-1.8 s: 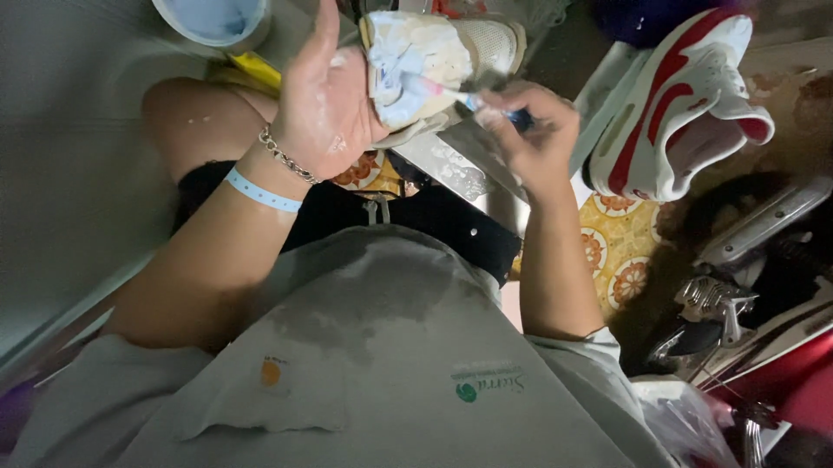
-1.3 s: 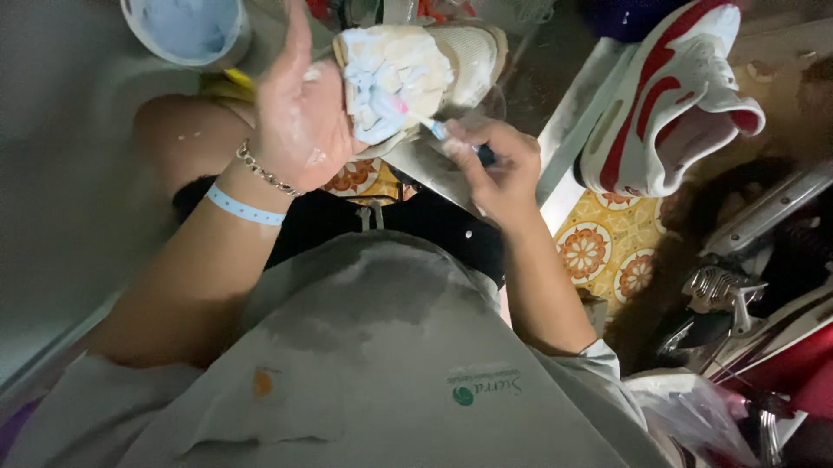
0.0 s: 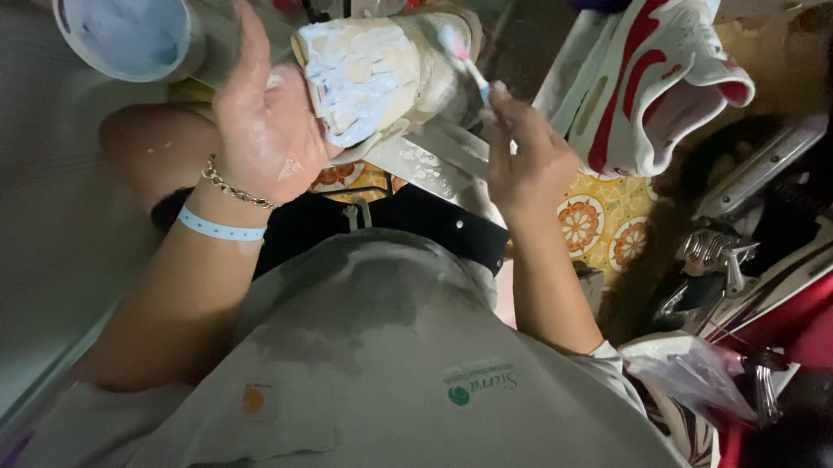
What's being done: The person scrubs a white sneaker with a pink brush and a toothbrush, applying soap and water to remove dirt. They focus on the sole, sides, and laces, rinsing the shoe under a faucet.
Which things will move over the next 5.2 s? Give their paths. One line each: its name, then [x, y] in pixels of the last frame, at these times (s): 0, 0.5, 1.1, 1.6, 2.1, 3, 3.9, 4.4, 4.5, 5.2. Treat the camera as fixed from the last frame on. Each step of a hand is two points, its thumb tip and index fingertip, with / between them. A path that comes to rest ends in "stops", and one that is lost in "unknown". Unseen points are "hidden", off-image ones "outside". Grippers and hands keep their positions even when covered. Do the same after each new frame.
white and beige sneaker: [380, 75] [379, 74] [381, 72] [382, 69] [378, 75] [361, 75] [344, 100] [371, 128] [377, 131] [392, 139]
pink and blue toothbrush: [482, 86] [486, 84] [462, 89] [447, 110] [435, 129] [501, 125] [512, 122] [518, 120] [499, 141] [447, 161]
left hand: [240, 15]/[389, 21] [241, 16]/[392, 16] [248, 16]/[394, 13] [252, 17]/[388, 8] [254, 23]/[385, 1] [391, 116]/[361, 84] [330, 156]/[324, 156] [344, 160]/[346, 120] [357, 180]/[351, 128] [376, 191]/[356, 151]
right hand: [491, 104]/[496, 100] [489, 99]/[498, 92] [476, 106]/[474, 105] [448, 159]/[452, 131] [432, 174]/[441, 144] [500, 161]/[506, 144] unknown

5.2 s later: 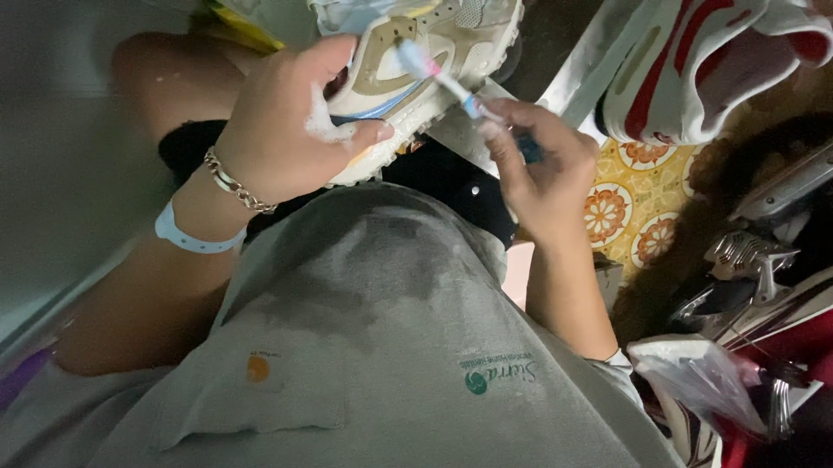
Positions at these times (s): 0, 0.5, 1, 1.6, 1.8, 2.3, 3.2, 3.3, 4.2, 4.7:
white and beige sneaker: [410, 72] [410, 75] [423, 79] [424, 83] [410, 76] [396, 69] [421, 89] [419, 86] [421, 83] [424, 79]
pink and blue toothbrush: [469, 101] [469, 109] [490, 122] [510, 112] [534, 112] [461, 134] [500, 132] [478, 121] [490, 99] [463, 123]
left hand: [388, 131]/[369, 82] [391, 137]/[363, 97] [405, 152]/[376, 104] [406, 151]/[371, 111] [387, 111]/[397, 70] [367, 68]/[393, 41] [357, 63]/[360, 51] [358, 34]/[363, 83] [361, 59]/[364, 46] [399, 66]/[408, 74]
right hand: [482, 126]/[487, 108] [482, 132]/[488, 116] [510, 142]/[513, 130] [524, 138]/[529, 125] [541, 142]/[548, 127] [474, 153]/[482, 143] [515, 147]/[519, 135] [504, 135]/[503, 125] [512, 99]/[502, 99] [502, 129]/[486, 122]

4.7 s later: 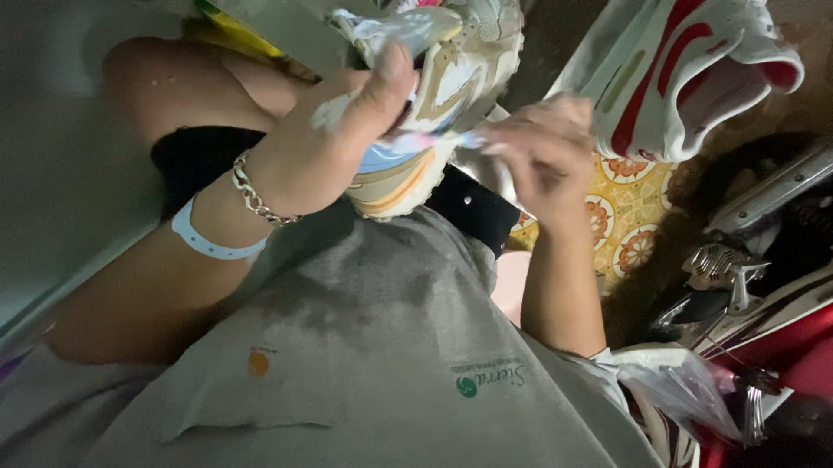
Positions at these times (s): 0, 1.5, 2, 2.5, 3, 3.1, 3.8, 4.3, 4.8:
white and beige sneaker: [432, 99] [395, 99] [421, 91] [427, 92] [410, 105] [408, 106] [376, 107] [366, 105] [367, 110]
pink and blue toothbrush: [462, 139] hidden [512, 28] [507, 82] [499, 110] [520, 117] [458, 146] [498, 115] [438, 248]
left hand: [412, 89]/[414, 93] [408, 93]/[361, 44] [401, 15]/[379, 82] [398, 89]/outside [409, 159]/[348, 96] [396, 148]/[358, 97] [345, 161]/[345, 129] [314, 119]/[330, 109] [336, 131]/[342, 112]
right hand: [499, 145]/[484, 138] outside [521, 64]/[507, 73] [506, 119]/[493, 108] [486, 145]/[480, 132] [503, 147]/[503, 139] [477, 146]/[480, 139] [516, 118]/[515, 110] [423, 254]/[419, 240]

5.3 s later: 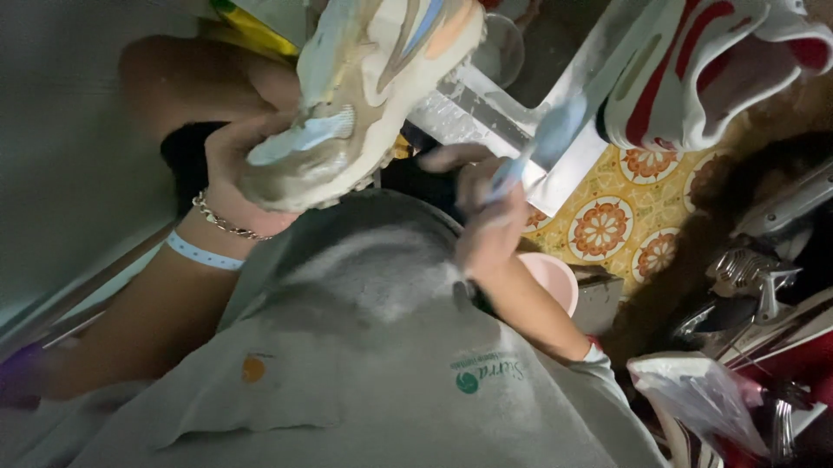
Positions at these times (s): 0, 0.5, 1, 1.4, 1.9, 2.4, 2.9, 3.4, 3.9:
white and beige sneaker: [367, 91] [358, 92] [366, 95] [363, 89] [363, 79] [372, 92] [368, 94] [353, 69] [352, 59]
pink and blue toothbrush: [523, 162] [425, 94] [421, 84] [423, 84] [413, 129] [465, 40] [460, 68] [417, 115] [508, 39]
left hand: [302, 118]/[301, 134] [296, 117]/[302, 133] [297, 127]/[308, 141] [296, 130]/[308, 143] [301, 133]/[319, 146] [308, 141]/[331, 153] [310, 145]/[284, 157] [313, 141]/[298, 155] [288, 109]/[284, 128]
right hand: [450, 196]/[440, 198] [434, 143]/[446, 110] [434, 138]/[436, 105] [439, 129]/[444, 94] [417, 158]/[418, 132] [478, 84]/[486, 46] [478, 104]/[482, 138] [437, 153]/[426, 149] [519, 70]/[509, 53]

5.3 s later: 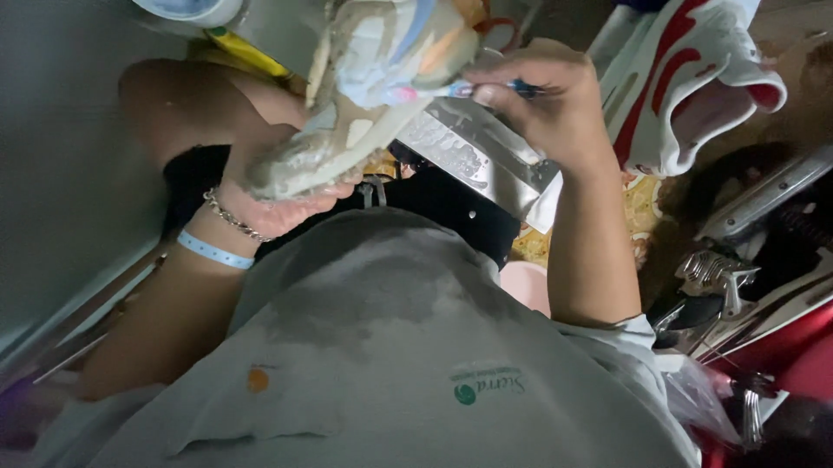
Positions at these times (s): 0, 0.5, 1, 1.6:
white and beige sneaker: [371, 88] [384, 112] [383, 108] [360, 100]
pink and blue toothbrush: [453, 90] [573, 69] [493, 89] [519, 27]
left hand: [295, 117]/[348, 147] [326, 149]/[370, 146] [337, 146]/[386, 127] [278, 144]/[314, 141]
right hand: [473, 94]/[466, 77] [561, 103]/[527, 108] [477, 132]/[457, 146] [494, 60]/[474, 56]

